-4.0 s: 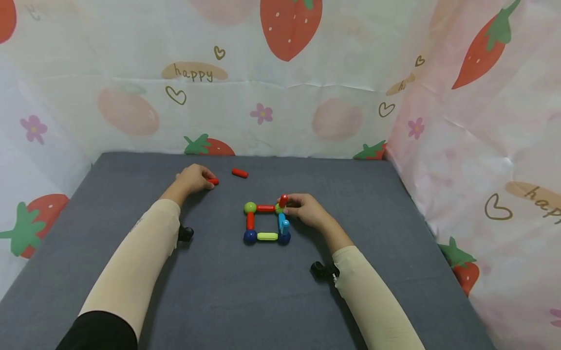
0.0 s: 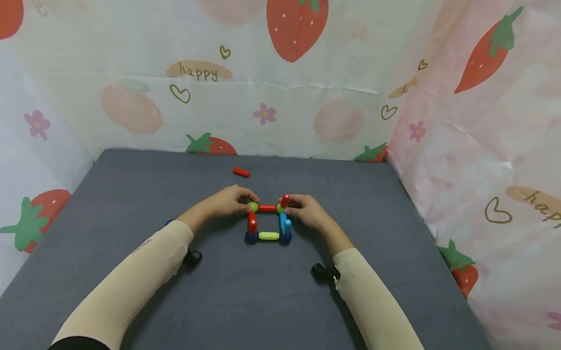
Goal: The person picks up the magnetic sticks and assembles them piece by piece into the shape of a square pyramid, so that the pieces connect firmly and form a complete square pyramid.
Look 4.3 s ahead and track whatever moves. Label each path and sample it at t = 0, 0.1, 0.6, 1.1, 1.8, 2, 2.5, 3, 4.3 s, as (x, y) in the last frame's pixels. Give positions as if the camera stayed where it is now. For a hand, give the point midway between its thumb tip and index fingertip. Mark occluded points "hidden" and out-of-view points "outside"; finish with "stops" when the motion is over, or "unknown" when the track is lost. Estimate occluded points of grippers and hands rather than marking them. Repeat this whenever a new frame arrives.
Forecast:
red magnetic stick: (252, 226) (252, 226) (252, 226) (252, 226) (263, 233) (269, 233) (285, 230) (292, 226) (290, 226)
red magnetic stick: (285, 200) (285, 200) (285, 200) (285, 200) (278, 197) (274, 195) (265, 195) (261, 197) (259, 197)
light blue magnetic stick: (288, 227) (288, 227) (288, 227) (288, 227) (292, 220) (294, 214) (293, 203) (291, 198) (288, 198)
left hand: (255, 204) (255, 204) (255, 204) (255, 204) (251, 210) (250, 215) (252, 225) (255, 230) (246, 172)
right hand: (278, 204) (278, 203) (287, 214) (281, 230) (287, 223) (288, 218) (286, 207) (284, 202) (284, 202)

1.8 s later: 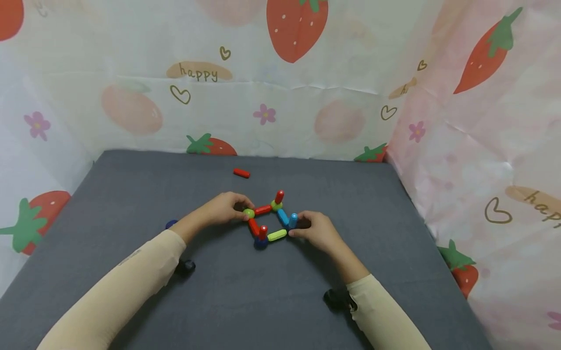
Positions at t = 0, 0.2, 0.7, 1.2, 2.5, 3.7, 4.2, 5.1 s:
red magnetic stick: (263, 233) (269, 233) (286, 230) (292, 226) stops
red magnetic stick: (241, 173) (241, 173) (241, 173) (241, 173) (242, 172) (242, 173) (243, 164) (251, 205)
red magnetic stick: (279, 197) (275, 196) (265, 195) (261, 198) stops
light blue magnetic stick: (293, 221) (295, 214) (294, 203) (291, 198) (285, 199) stops
left hand: (251, 211) (250, 215) (253, 226) (256, 231) (246, 172) (243, 174) (244, 167) (253, 205)
right hand: (287, 224) (289, 218) (286, 207) (284, 203) stops

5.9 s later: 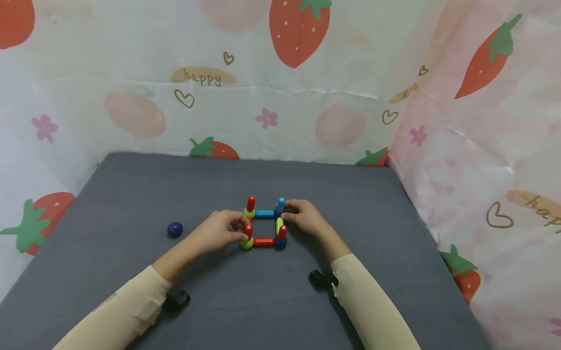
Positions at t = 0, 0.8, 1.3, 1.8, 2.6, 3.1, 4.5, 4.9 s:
red magnetic stick: (282, 232) (282, 232) (275, 233) (278, 231) (273, 227) stops
right hand: (276, 208) (284, 211) (274, 230) (272, 232) (268, 227) stops

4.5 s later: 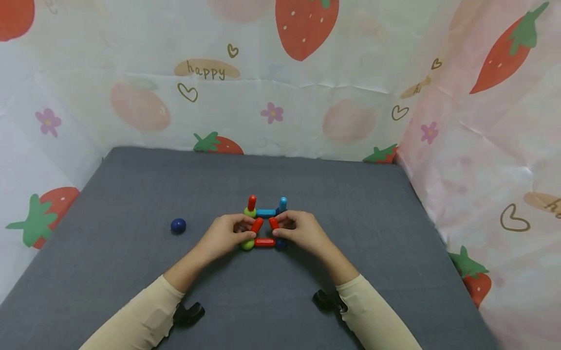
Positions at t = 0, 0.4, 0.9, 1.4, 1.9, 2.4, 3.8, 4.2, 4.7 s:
red magnetic stick: (252, 202) (252, 202) (252, 202) (252, 202) (252, 202) (254, 204) (260, 211) stops
light blue magnetic stick: (282, 203) (282, 203) (282, 203) (282, 203) (283, 203) (280, 205) (274, 211) stops
left hand: (255, 225) (255, 225) (250, 219) (250, 200) (254, 200) (256, 204) (263, 211) stops
right hand: (271, 224) (272, 223) (281, 213) (283, 199) (280, 200) (276, 203) (271, 211) stops

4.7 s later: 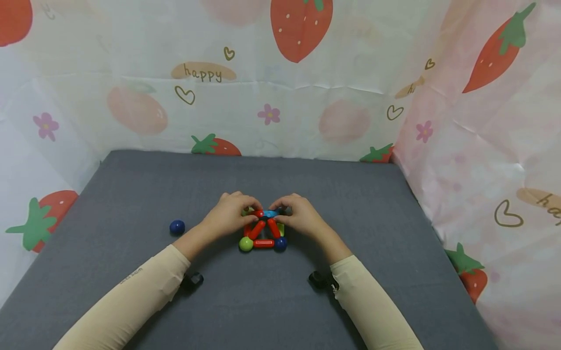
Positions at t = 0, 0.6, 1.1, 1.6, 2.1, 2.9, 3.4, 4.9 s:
dark blue magnetic ball: (177, 227) (177, 227) (177, 227) (177, 227) (177, 227) (177, 227) (178, 227) (202, 208)
left hand: (259, 213) (259, 213) (258, 213) (257, 213) (249, 210) (204, 209) (187, 221) (208, 207)
right hand: (270, 212) (278, 217) (281, 230) (279, 237) stops

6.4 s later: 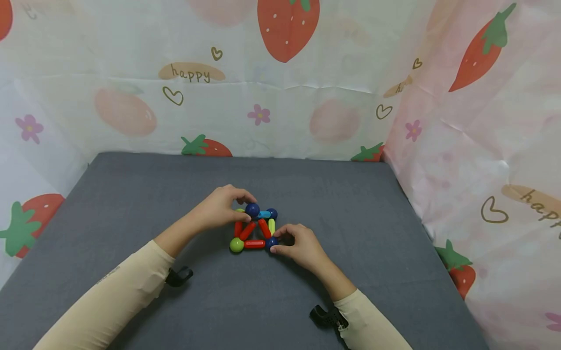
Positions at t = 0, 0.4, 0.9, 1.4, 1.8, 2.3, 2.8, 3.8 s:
left hand: (253, 209) (255, 211) (256, 213) (256, 213) (253, 213) (247, 226) (248, 228) unknown

